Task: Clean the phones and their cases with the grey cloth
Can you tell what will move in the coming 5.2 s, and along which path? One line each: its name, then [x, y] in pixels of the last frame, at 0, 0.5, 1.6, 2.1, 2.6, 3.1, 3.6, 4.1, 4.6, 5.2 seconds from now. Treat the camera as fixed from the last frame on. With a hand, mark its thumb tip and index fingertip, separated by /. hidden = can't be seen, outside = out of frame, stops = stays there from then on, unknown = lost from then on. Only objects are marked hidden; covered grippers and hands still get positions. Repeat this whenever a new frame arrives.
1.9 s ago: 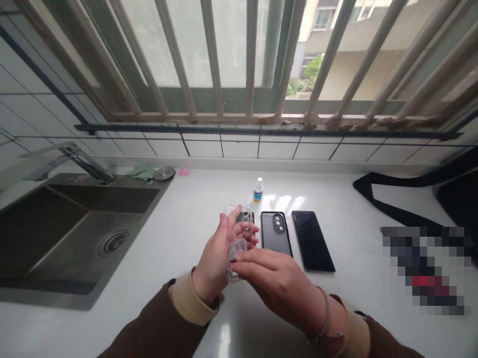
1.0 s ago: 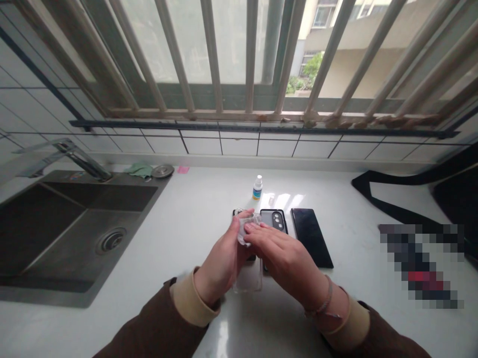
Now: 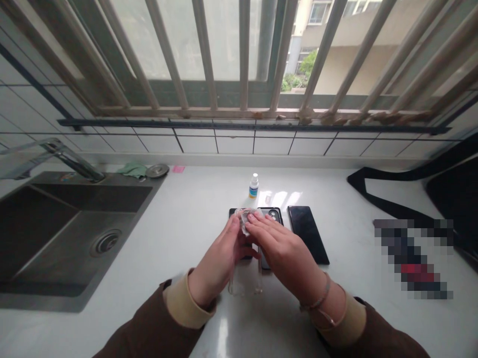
clear phone case: [246, 254] [238, 243] [246, 263] [238, 254] [247, 256] [234, 237] [220, 232] [214, 231] [202, 219] [245, 264]
grey cloth: [250, 220] [242, 238] [287, 206] [272, 222] [266, 221] [257, 235] [246, 247] [243, 250] [246, 259] [263, 223]
left hand: [240, 215]/[257, 215] [220, 210]/[230, 205] [247, 220]/[266, 237] [237, 211]/[253, 228] [240, 214]/[258, 223] [223, 210]/[241, 212] [194, 204]/[226, 199] [213, 247]/[212, 196] [196, 217]/[199, 188] [244, 219]/[276, 252]
right hand: [262, 237]/[245, 227] [249, 255]/[236, 250] [298, 209]/[286, 203] [282, 218]/[272, 217] [272, 222]/[262, 215] [259, 232]/[249, 225] [249, 238]/[239, 235] [249, 236]/[238, 240] [251, 239]/[239, 246] [272, 228]/[260, 220]

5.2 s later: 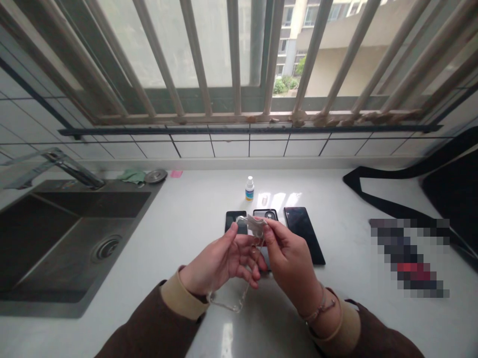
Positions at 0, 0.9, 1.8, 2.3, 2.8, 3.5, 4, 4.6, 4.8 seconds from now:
clear phone case: [238, 266] [232, 254] [234, 245] [208, 230] [216, 242] [224, 248] [242, 271] [242, 281] [243, 276]
grey cloth: [255, 226] [238, 238] [242, 232] [241, 242] [240, 250] [226, 251] [237, 237] [239, 233] [240, 232]
left hand: [237, 222]/[269, 253] [219, 226]/[257, 233] [231, 219]/[226, 222] [201, 213]/[200, 213] [235, 244]/[198, 223] [203, 215]/[224, 212] [226, 220]/[252, 219] [237, 225]/[264, 229] [229, 222]/[253, 224]
right hand: [264, 230]/[253, 223] [250, 259]/[226, 250] [254, 243]/[240, 232] [248, 238]/[236, 234] [243, 238]/[234, 244] [241, 266]/[221, 257] [247, 259]/[227, 243] [257, 244]/[238, 227] [251, 253]/[229, 239]

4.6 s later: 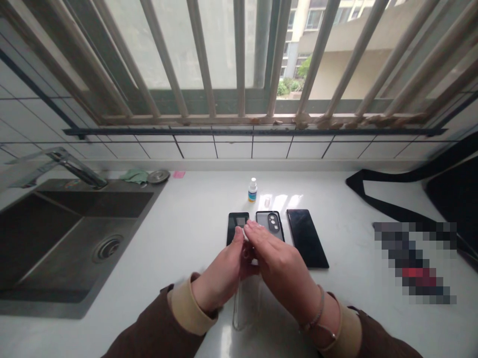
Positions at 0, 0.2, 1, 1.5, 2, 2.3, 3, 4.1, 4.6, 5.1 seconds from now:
clear phone case: [247, 283] [248, 278] [236, 254] [216, 245] [216, 242] [212, 232] [206, 231] [198, 236] stops
grey cloth: [243, 235] [245, 234] [269, 226] [226, 274] [242, 249] [239, 255] [230, 340] [236, 290] [237, 294] [249, 279]
phone with light-coloured edges: [237, 224] [237, 224] [237, 224] [237, 224] [237, 224] [237, 224] [237, 224] [237, 240] [239, 245] [228, 241]
left hand: [242, 226]/[268, 231] [233, 223]/[257, 226] [217, 211]/[245, 213] [192, 211]/[215, 204] [189, 220]/[199, 200] [225, 232]/[194, 206] [217, 217]/[200, 214] [243, 209]/[234, 214] [225, 228]/[237, 230] [204, 197]/[237, 211]
right hand: [261, 246]/[243, 228] [256, 255]/[234, 240] [277, 232]/[266, 216] [244, 293]/[219, 287] [250, 240]/[239, 235] [243, 247]/[233, 248] [230, 330]/[218, 329] [242, 286]/[235, 285] [243, 290]/[239, 291] [256, 256]/[242, 262]

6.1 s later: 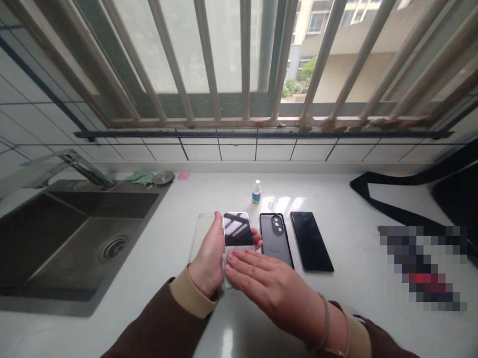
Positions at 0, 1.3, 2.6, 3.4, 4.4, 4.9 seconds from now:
grey cloth: [233, 263] [238, 255] [232, 283] [273, 225] [254, 250] [249, 255]
phone with light-coloured edges: [239, 245] [244, 245] [242, 246] [249, 270] [215, 230] [213, 235]
left hand: [222, 215]/[252, 227] [237, 222]/[268, 233] [228, 214]/[260, 227] [246, 223]/[281, 265] [193, 213]/[221, 204] [209, 237]/[222, 212]
right hand: [245, 282]/[225, 271] [253, 268]/[232, 262] [244, 299]/[225, 302] [286, 235]/[272, 222] [259, 243]/[248, 239] [253, 244]/[241, 243]

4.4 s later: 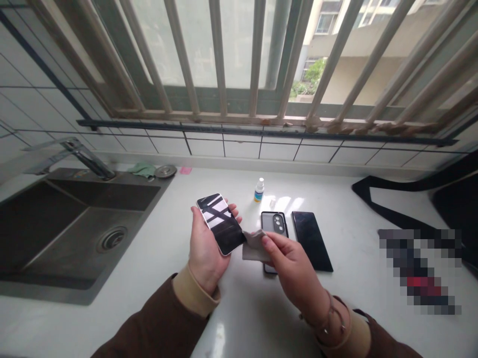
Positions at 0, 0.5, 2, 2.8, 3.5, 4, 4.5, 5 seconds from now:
grey cloth: [255, 247] [251, 251] [265, 221] [265, 222] [243, 248] [255, 229] [242, 246] [268, 221]
phone with light-coloured edges: [221, 224] [220, 227] [254, 263] [254, 263] [245, 240] [247, 245] [233, 231] [251, 259]
left hand: [195, 208]/[224, 200] [214, 231]/[226, 208] [252, 220]/[268, 222] [251, 220]/[269, 223] [233, 213]/[260, 222] [240, 215]/[259, 217] [216, 211]/[245, 211] [248, 220]/[278, 246]
right hand: [261, 239]/[250, 235] [256, 241]/[243, 239] [271, 243]/[254, 222] [270, 243]/[252, 223] [256, 261]/[231, 252] [269, 247]/[248, 230] [257, 261]/[237, 252] [275, 233]/[263, 218]

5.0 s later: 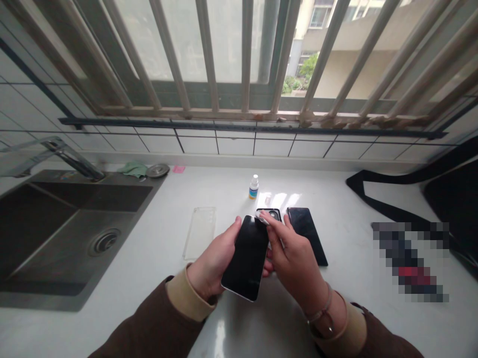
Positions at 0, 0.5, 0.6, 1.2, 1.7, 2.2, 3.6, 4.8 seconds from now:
grey cloth: [262, 218] [267, 217] [271, 221] [265, 220] [254, 226] [249, 241] [233, 295] [235, 289]
phone with light-coloured edges: [246, 258] [243, 258] [242, 253] [244, 261] [239, 238] [217, 224] [198, 214] [194, 233]
left hand: [243, 218]/[272, 243] [237, 214]/[269, 246] [233, 212]/[267, 242] [240, 216]/[270, 251] [226, 211]/[248, 213] [193, 206]/[221, 201] [175, 190]/[204, 193] [196, 211]/[192, 218]
right hand: [269, 230]/[257, 215] [276, 218]/[262, 216] [277, 217]/[264, 214] [271, 220]/[257, 217] [261, 233]/[249, 221] [257, 240]/[242, 233] [239, 278]/[220, 283] [240, 270]/[223, 277]

